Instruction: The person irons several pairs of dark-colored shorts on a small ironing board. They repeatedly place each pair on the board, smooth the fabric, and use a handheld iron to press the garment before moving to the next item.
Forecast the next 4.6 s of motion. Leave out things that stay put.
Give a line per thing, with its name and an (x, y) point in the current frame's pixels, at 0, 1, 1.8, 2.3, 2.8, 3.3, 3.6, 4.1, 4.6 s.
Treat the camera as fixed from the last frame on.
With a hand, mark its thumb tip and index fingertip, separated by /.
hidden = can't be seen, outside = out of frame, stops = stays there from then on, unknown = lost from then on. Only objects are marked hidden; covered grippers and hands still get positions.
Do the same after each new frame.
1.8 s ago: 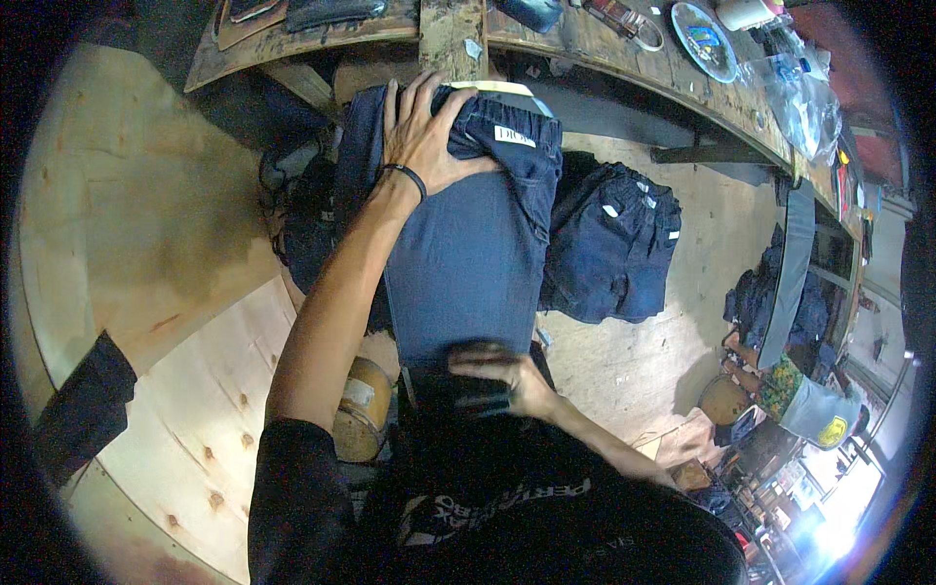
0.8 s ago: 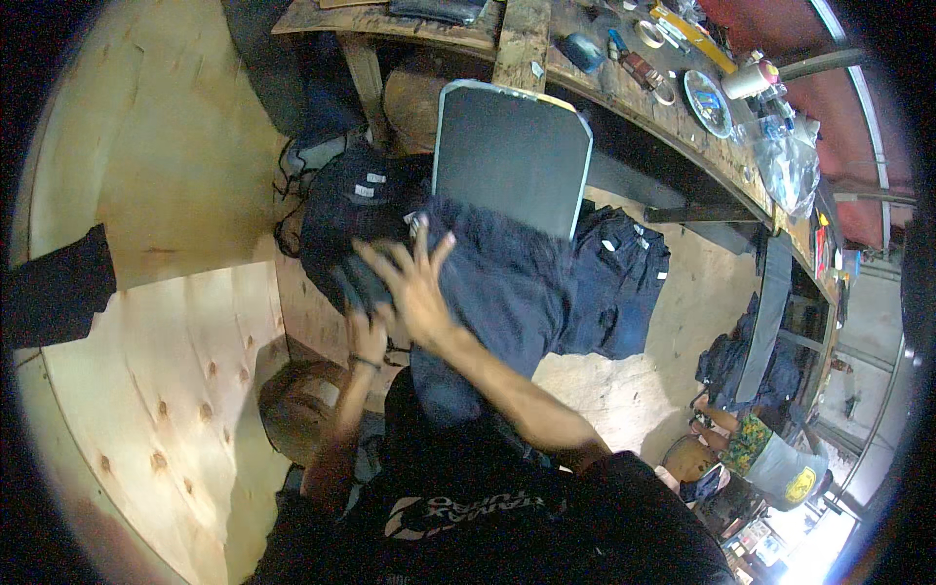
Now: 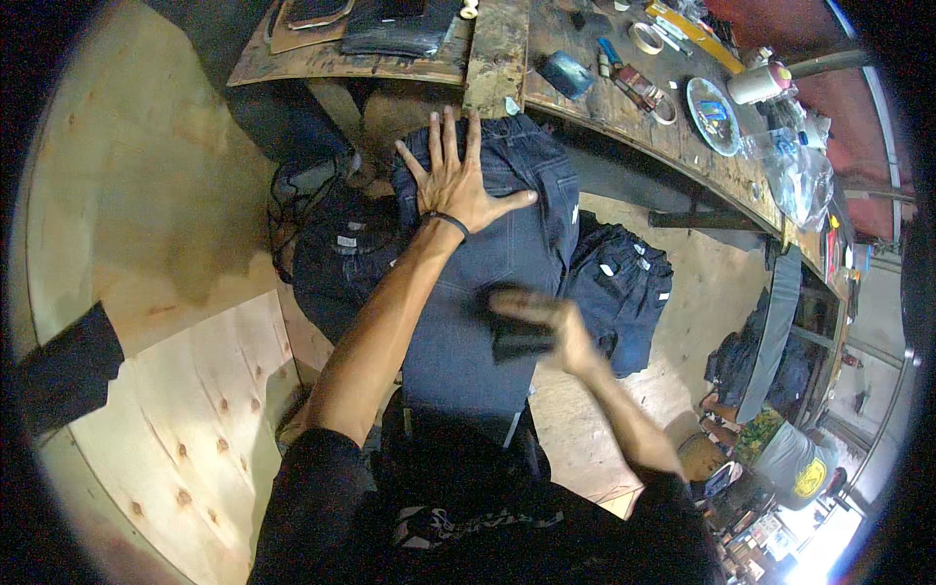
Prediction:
dark blue denim shorts: (483, 260) hidden (495, 250) (487, 251) (487, 270) (480, 252) (460, 383) (466, 336) (481, 265)
dark handheld pressing pad: (521, 336) (498, 342) (453, 330) (533, 303) (491, 257) (583, 229) (507, 423) (508, 409) (436, 296)
right hand: (516, 326)/(498, 284) (487, 388)/(465, 348) (463, 375)/(430, 345) (498, 387)/(480, 351) (479, 301)/(455, 267) (561, 222)/(577, 214) (503, 408)/(522, 389) (486, 413)/(512, 376) (449, 325)/(427, 274)

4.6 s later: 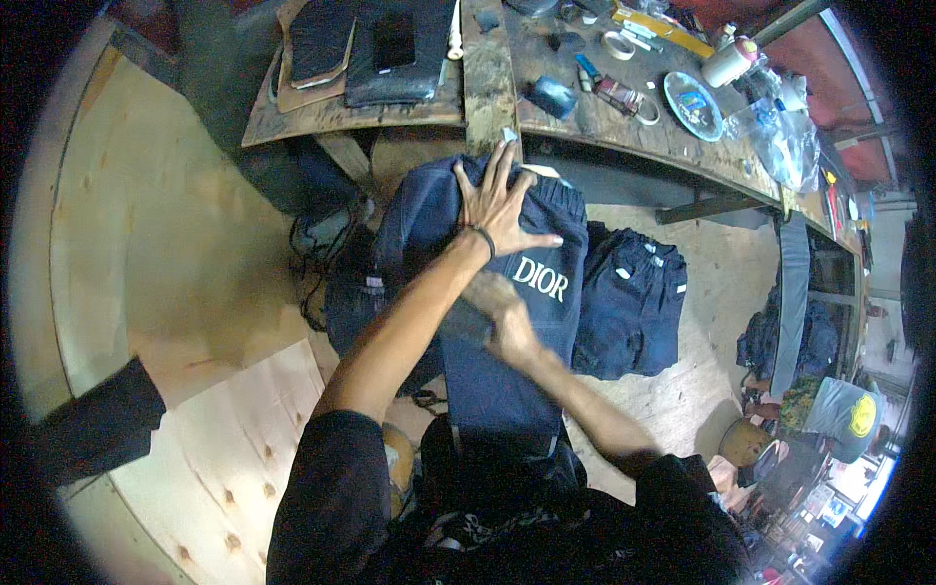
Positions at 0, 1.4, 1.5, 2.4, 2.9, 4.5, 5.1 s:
dark blue denim shorts: (505, 285) (500, 306) (498, 299) (496, 296) (499, 374) (507, 298) (512, 281)
dark handheld pressing pad: (468, 319) (483, 449) (493, 437) (530, 392) (516, 393) (521, 307) (490, 345)
left hand: (553, 248)/(532, 175) (556, 268)/(577, 210) (551, 279)/(562, 214) (537, 253)/(534, 186) (446, 381)/(442, 361) (517, 258)/(461, 175) (515, 238)/(454, 156)
right hand: (483, 345)/(457, 300) (488, 455)/(467, 420) (499, 434)/(470, 399) (530, 397)/(513, 363) (528, 379)/(519, 356) (524, 323)/(520, 270) (503, 375)/(467, 355)

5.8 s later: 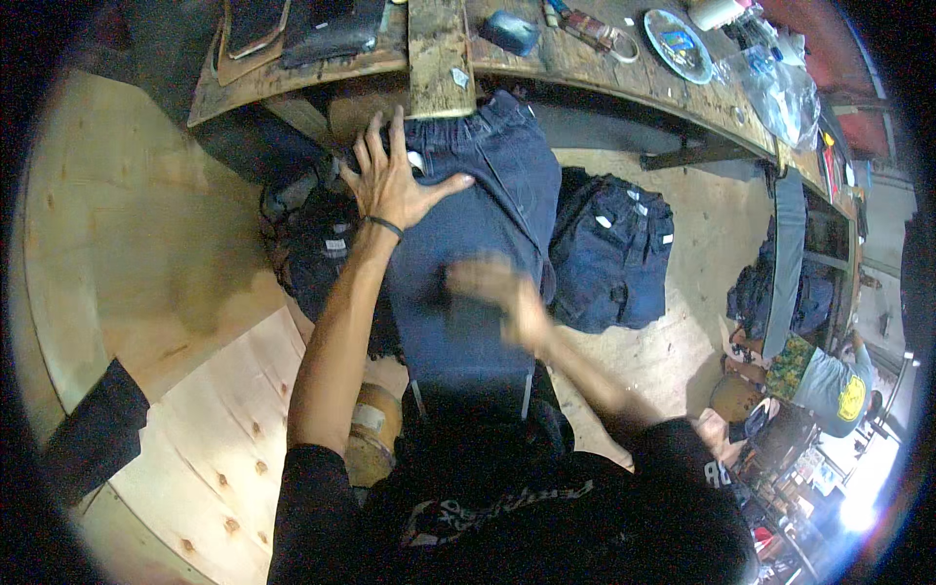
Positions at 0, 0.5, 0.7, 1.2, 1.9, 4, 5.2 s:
dark blue denim shorts: (475, 234) (476, 233) (482, 226) (476, 314) (639, 289) (619, 249) (619, 249)
dark blue denim shorts: (319, 249) (319, 249) (319, 249) (319, 249) (319, 249) (458, 263) (446, 237)
dark handheld pressing pad: (475, 310) (439, 266) (461, 386) (551, 285) (673, 328) (556, 265) (431, 276)
left hand: (464, 184)/(395, 108) (472, 181)/(399, 106) (476, 183)/(404, 106) (430, 317)/(407, 287) (587, 317)/(585, 264) (500, 195)/(474, 127) (500, 181)/(467, 102)
right hand: (487, 353)/(455, 321) (461, 352)/(428, 316) (473, 371)/(436, 340) (529, 295)/(538, 277) (669, 313)/(681, 325) (522, 238)/(553, 220) (455, 285)/(402, 252)

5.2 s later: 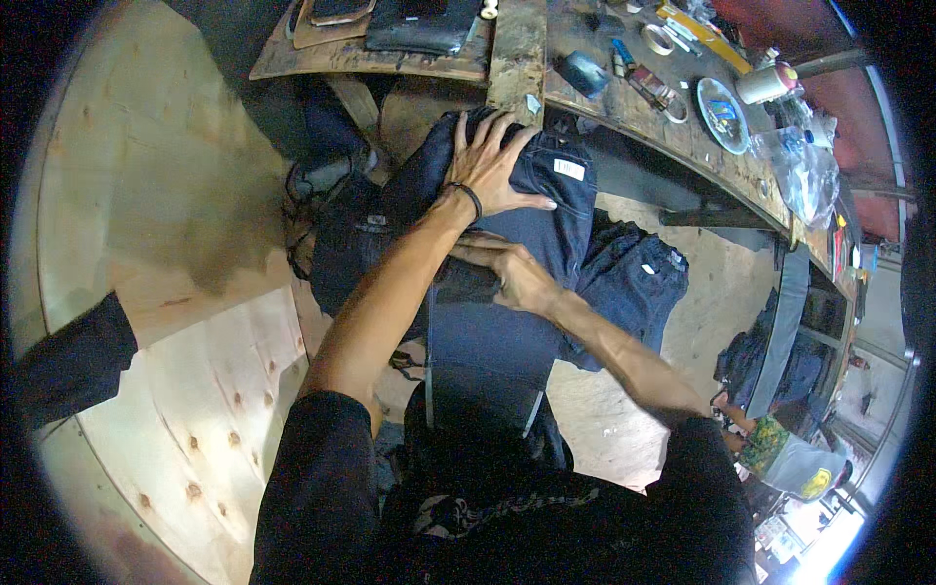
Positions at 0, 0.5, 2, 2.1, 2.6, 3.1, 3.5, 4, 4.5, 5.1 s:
dark blue denim shorts: (494, 249) (507, 245) (493, 255) (489, 273) (485, 362) (498, 290) (514, 244) (508, 228) (509, 239) (503, 243)
dark handheld pressing pad: (467, 282) (466, 382) (509, 311) (583, 199) (395, 356) (569, 198) (496, 332) (505, 306) (551, 276) (513, 326)
left hand: (548, 208)/(534, 128) (551, 204)/(517, 140) (554, 198)/(520, 124) (532, 185)/(496, 122) (416, 366)/(414, 350) (528, 230)/(451, 161) (544, 192)/(505, 99) (545, 185)/(514, 97) (543, 175)/(504, 92) (548, 169)/(508, 92)
right hand: (486, 296)/(445, 254) (487, 363)/(451, 335) (508, 333)/(497, 295) (556, 242)/(572, 196) (422, 353)/(400, 322) (572, 224)/(591, 182) (496, 329)/(470, 292) (505, 297)/(478, 260) (533, 362)/(521, 329) (513, 372)/(489, 330)

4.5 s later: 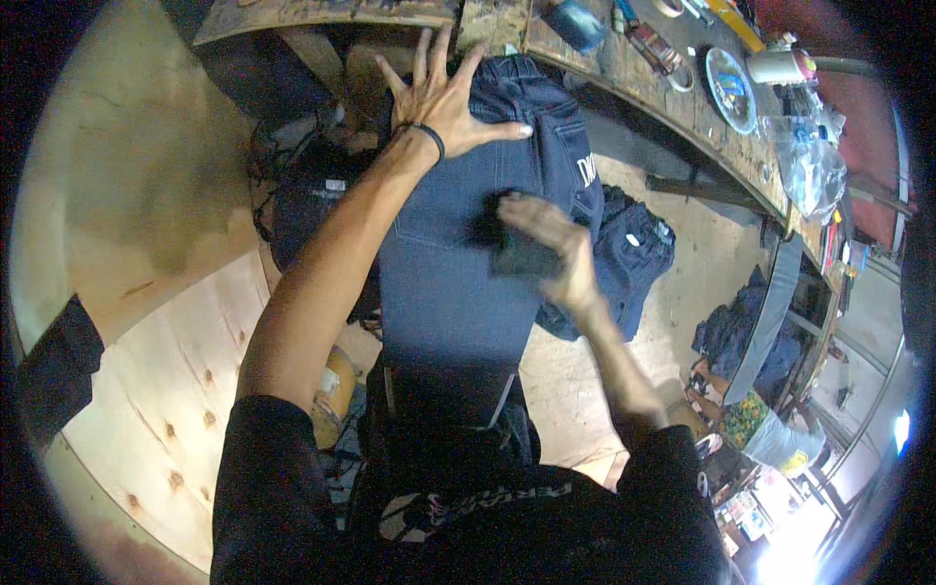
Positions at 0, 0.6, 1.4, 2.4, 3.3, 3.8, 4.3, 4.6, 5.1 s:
dark blue denim shorts: (475, 216) (479, 222) (497, 226) (462, 307) (460, 229) (460, 231) (456, 236) (455, 244) (456, 227)
dark handheld pressing pad: (525, 254) (480, 313) (425, 323) (544, 293) (424, 333) (396, 375) (420, 404) (420, 421) (439, 394)
left hand: (521, 138)/(479, 40) (528, 131)/(484, 41) (534, 129)/(503, 41) (394, 324)/(381, 298) (530, 214)/(570, 120) (544, 207)/(585, 124) (540, 202)/(580, 121) (542, 205)/(584, 141) (518, 215)/(545, 147)
right hand: (501, 351)/(489, 314) (479, 364)/(453, 316) (445, 358)/(407, 323) (521, 306)/(565, 283) (455, 329)/(445, 285) (410, 374)/(373, 334) (437, 383)/(403, 347) (425, 423)/(402, 384) (447, 381)/(414, 345)

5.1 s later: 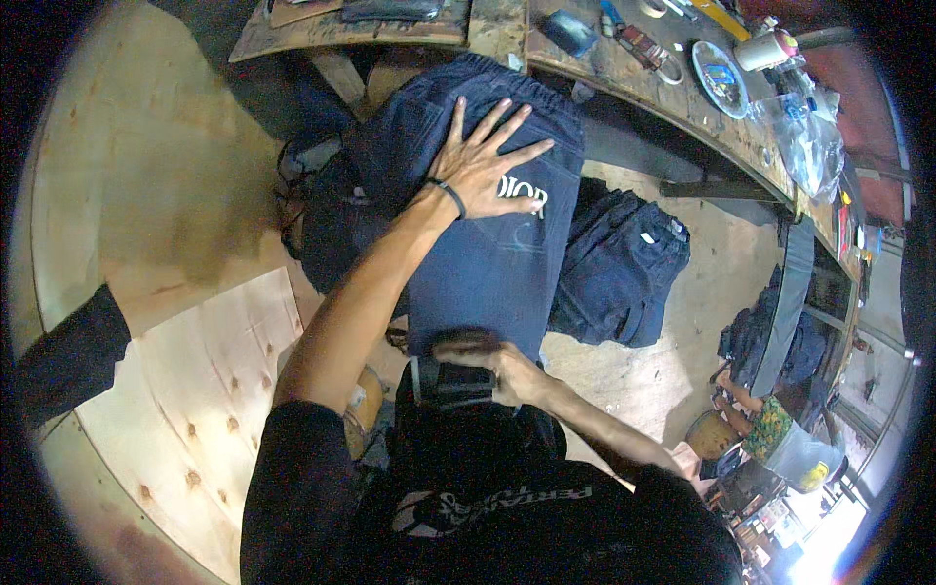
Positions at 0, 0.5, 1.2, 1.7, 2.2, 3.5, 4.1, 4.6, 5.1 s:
dark blue denim shorts: (475, 219) (478, 215) (476, 339) (480, 286) (481, 225) (496, 225) (500, 218) (496, 219) (489, 219)
dark handheld pressing pad: (464, 380) (481, 379) (408, 358) (527, 230) (535, 152) (499, 227) (506, 343) (457, 297) (591, 193)
left hand: (532, 206)/(551, 142) (532, 200)/(549, 133) (407, 364)/(400, 339) (484, 214)/(414, 169) (514, 183)/(476, 173) (512, 162)/(451, 72) (507, 161)/(448, 72) (520, 163)/(457, 76) (433, 225)/(406, 197)
right hand: (472, 369)/(439, 331) (483, 377)/(464, 333) (428, 344)/(404, 314) (529, 237)/(544, 182) (535, 172)/(554, 122) (501, 283)/(464, 247) (506, 290)/(487, 255) (469, 333)/(436, 300) (563, 189)/(575, 186)

